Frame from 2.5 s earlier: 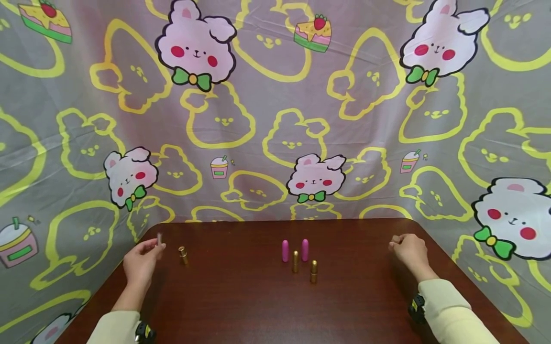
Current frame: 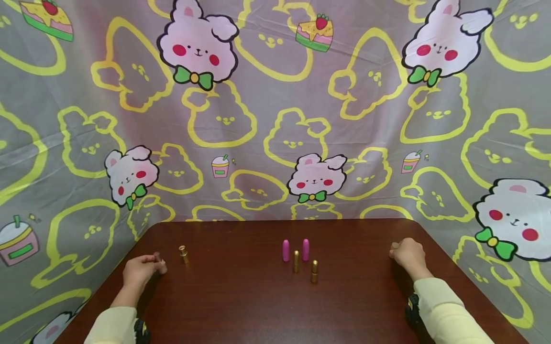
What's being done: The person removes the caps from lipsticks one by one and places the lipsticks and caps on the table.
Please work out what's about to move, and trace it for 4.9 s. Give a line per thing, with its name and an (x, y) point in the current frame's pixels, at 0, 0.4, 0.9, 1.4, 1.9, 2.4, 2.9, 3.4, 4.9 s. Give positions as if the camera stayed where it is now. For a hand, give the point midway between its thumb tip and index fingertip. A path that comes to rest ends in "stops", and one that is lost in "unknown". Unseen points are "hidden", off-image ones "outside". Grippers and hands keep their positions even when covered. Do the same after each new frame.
gold lipstick tube: (314, 275) (314, 275) (314, 275) (314, 275) (314, 275) (314, 275) (314, 276) (314, 277) (315, 244)
gold lipstick cap: (315, 265) (315, 265) (315, 265) (315, 265) (315, 265) (315, 265) (314, 265) (315, 265) (321, 236)
left hand: (158, 264) (158, 264) (157, 265) (157, 265) (157, 264) (157, 264) (157, 264) (158, 263) (178, 223)
right hand: (396, 255) (392, 248) (381, 235) (349, 240) (327, 251) (316, 263) (312, 268) (312, 269) (317, 241)

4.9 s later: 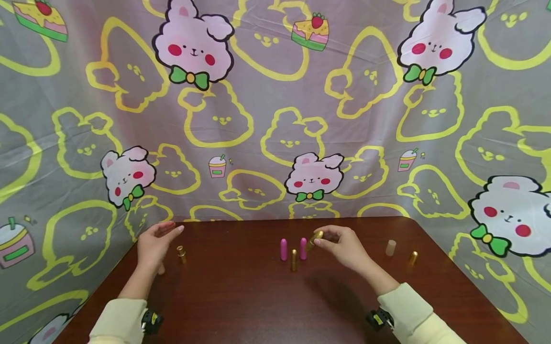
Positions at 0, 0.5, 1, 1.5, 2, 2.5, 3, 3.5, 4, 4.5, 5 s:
gold lipstick tube: (313, 243) (309, 229) (307, 218) (302, 209) (296, 207) (288, 209) (289, 211) (288, 213) (275, 211) (263, 210) (252, 213)
gold lipstick cap: (319, 235) (322, 222) (321, 214) (318, 207) (311, 206) (304, 208) (304, 209) (303, 211) (317, 207) (324, 207) (339, 212)
left hand: (175, 224) (208, 216) (234, 215) (252, 211) (277, 212) (286, 211) (288, 211) (288, 213) (273, 212) (260, 212) (249, 213)
right hand: (314, 240) (317, 224) (317, 214) (314, 207) (307, 205) (301, 207) (300, 208) (300, 209) (315, 206) (324, 207) (338, 211)

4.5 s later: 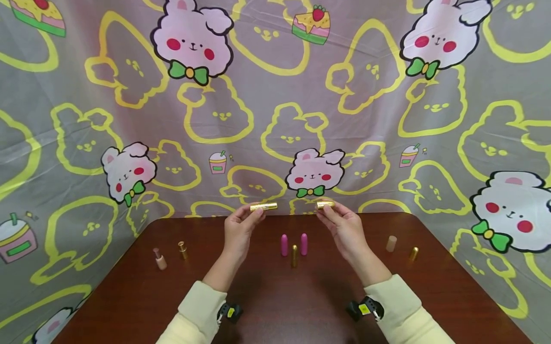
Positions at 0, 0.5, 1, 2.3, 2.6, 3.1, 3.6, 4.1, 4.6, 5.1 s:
gold lipstick tube: (263, 206) (252, 209) (241, 214) (215, 227) (210, 232) (204, 239) (197, 246) (189, 255) (182, 262) (177, 266)
gold lipstick cap: (325, 204) (340, 208) (363, 213) (393, 231) (398, 237) (397, 245) (396, 252) stops
left hand: (260, 209) (249, 210) (239, 213) (215, 229) (211, 233) (205, 238) (196, 247) (190, 258) (180, 265) (175, 267)
right hand: (324, 204) (339, 208) (361, 213) (395, 232) (398, 241) (397, 251) (395, 258) (396, 262) stops

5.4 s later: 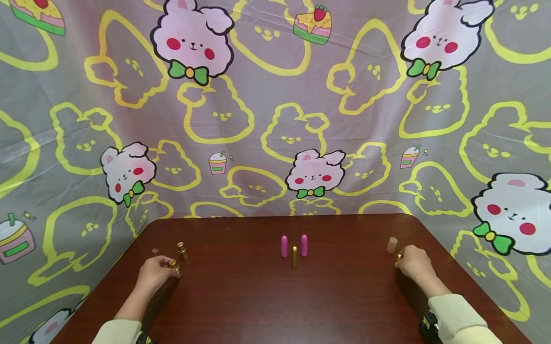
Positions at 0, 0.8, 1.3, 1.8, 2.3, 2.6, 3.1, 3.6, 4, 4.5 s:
gold lipstick tube: (294, 261) (294, 261) (294, 261) (294, 261) (294, 261) (294, 261) (294, 261) (293, 247) (292, 231) (293, 216)
gold lipstick cap: (294, 250) (294, 250) (294, 250) (294, 250) (294, 250) (294, 250) (294, 250) (296, 237) (301, 222) (307, 211)
left hand: (173, 271) (174, 274) (173, 274) (173, 274) (174, 274) (174, 272) (171, 265) (179, 244) (202, 227) (229, 216)
right hand: (400, 266) (397, 247) (362, 242) (317, 248) (295, 254) (291, 256) (291, 256) (292, 243) (296, 227) (302, 213)

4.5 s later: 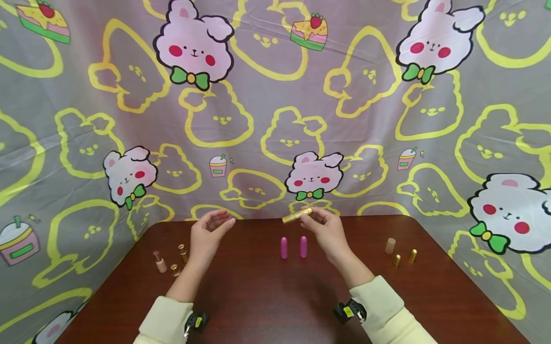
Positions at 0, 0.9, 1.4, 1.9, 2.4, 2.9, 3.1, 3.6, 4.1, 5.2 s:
gold lipstick tube: (292, 217) (287, 210) (286, 212) (284, 213) (283, 214) (274, 210) (264, 207) (245, 211) (232, 217) (203, 229)
gold lipstick cap: (306, 212) (303, 208) (301, 210) (300, 210) (299, 211) (313, 207) (321, 205) (349, 205) (378, 216) (410, 253)
left hand: (230, 218) (279, 215) (283, 214) (282, 214) (282, 214) (271, 212) (261, 210) (242, 213) (229, 218) (201, 227)
right hand: (301, 214) (298, 207) (296, 209) (294, 210) (294, 211) (308, 207) (318, 206) (346, 206) (377, 217) (410, 258)

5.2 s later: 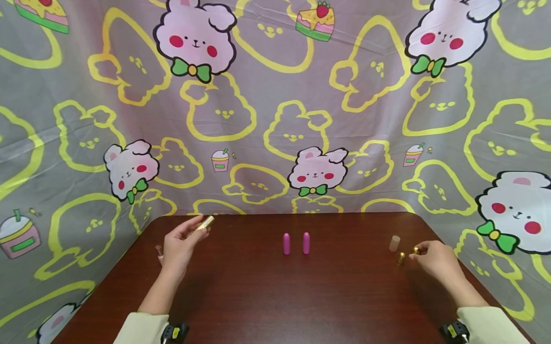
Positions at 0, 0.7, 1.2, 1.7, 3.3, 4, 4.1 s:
gold lipstick tube: (205, 225) (165, 234) (151, 243) (149, 253) (159, 270) stops
gold lipstick cap: (415, 251) (416, 262) (414, 265) (414, 266) hidden hidden (413, 267)
left hand: (203, 223) (166, 233) (151, 246) (148, 256) (158, 271) stops
right hand: (415, 256) (415, 267) stops

